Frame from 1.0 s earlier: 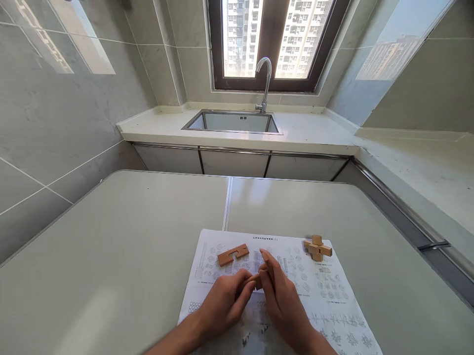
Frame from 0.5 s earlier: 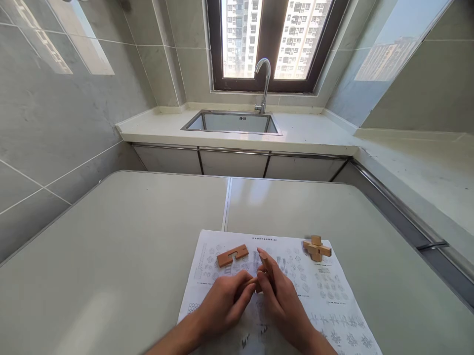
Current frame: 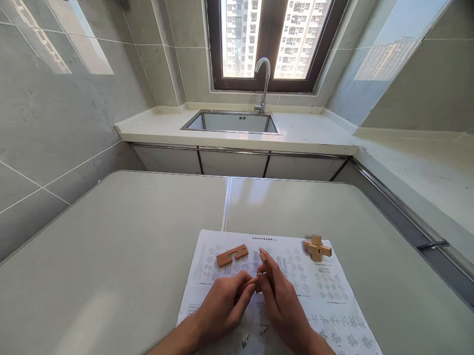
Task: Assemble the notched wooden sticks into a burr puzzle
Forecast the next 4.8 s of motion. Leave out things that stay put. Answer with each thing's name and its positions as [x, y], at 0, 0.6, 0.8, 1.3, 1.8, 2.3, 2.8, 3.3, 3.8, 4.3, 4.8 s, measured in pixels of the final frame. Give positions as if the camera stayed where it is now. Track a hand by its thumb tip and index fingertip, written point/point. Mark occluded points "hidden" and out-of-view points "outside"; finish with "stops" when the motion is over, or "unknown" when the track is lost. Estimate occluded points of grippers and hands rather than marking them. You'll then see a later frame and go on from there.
notched wooden stick: [252, 282] [253, 279] [253, 278] [253, 274] [254, 273] [253, 275] [252, 276] [258, 276] [255, 269] [239, 258] [226, 245]
notched wooden stick: [266, 266] [265, 265] [266, 266] [267, 268] [266, 269] [264, 267] [261, 268] [250, 271] [249, 270] [241, 262] [226, 247]
left hand: [254, 287]/[253, 298] [254, 285]/[250, 298] [254, 285]/[248, 299] [253, 280]/[249, 294] [254, 280]/[249, 293] [253, 281]/[248, 294] [253, 280]/[245, 295] [254, 282]/[255, 293] [249, 279]/[252, 289] [240, 268]/[247, 276] [224, 249]/[231, 263]
right hand: [263, 276]/[259, 251] [264, 276]/[259, 251] [264, 277]/[259, 251] [263, 275]/[258, 250] [259, 281]/[257, 251] [259, 281]/[257, 252] [261, 280]/[257, 251] [253, 287]/[247, 258] [254, 282]/[246, 258] [258, 280]/[261, 252] [249, 284]/[235, 259]

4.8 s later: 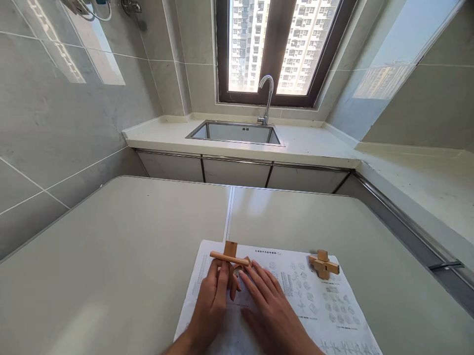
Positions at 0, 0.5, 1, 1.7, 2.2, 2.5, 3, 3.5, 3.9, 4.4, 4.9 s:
notched wooden stick: [238, 266] [250, 279] [262, 291] [270, 278] [267, 282] [259, 291] [260, 291] [255, 288] [260, 293] [266, 300] [260, 269]
notched wooden stick: [230, 256] [241, 267] [240, 266] [233, 261] [247, 274] [245, 271] [249, 278] [248, 275] [253, 284] [258, 287] [264, 266]
notched wooden stick: [230, 259] [241, 271] [242, 270] [235, 262] [248, 277] [242, 272] [242, 274] [240, 272] [245, 283] [248, 284] [272, 264]
left hand: [227, 262]/[233, 277] [240, 273]/[242, 289] [239, 270]/[241, 289] [233, 265]/[236, 285] [245, 278]/[248, 292] [241, 275]/[245, 292] [247, 282]/[251, 294] [245, 279]/[252, 294] [253, 299]/[244, 311] [252, 302]/[249, 328] [236, 273]/[239, 301]
right hand: [252, 301]/[238, 273] [253, 304]/[241, 278] [256, 295]/[257, 287] [276, 275]/[264, 274] [272, 280]/[260, 277] [265, 289]/[253, 284] [266, 290]/[255, 289] [268, 289]/[253, 283] [265, 292]/[257, 294] [266, 295]/[259, 300] [272, 277]/[266, 295]

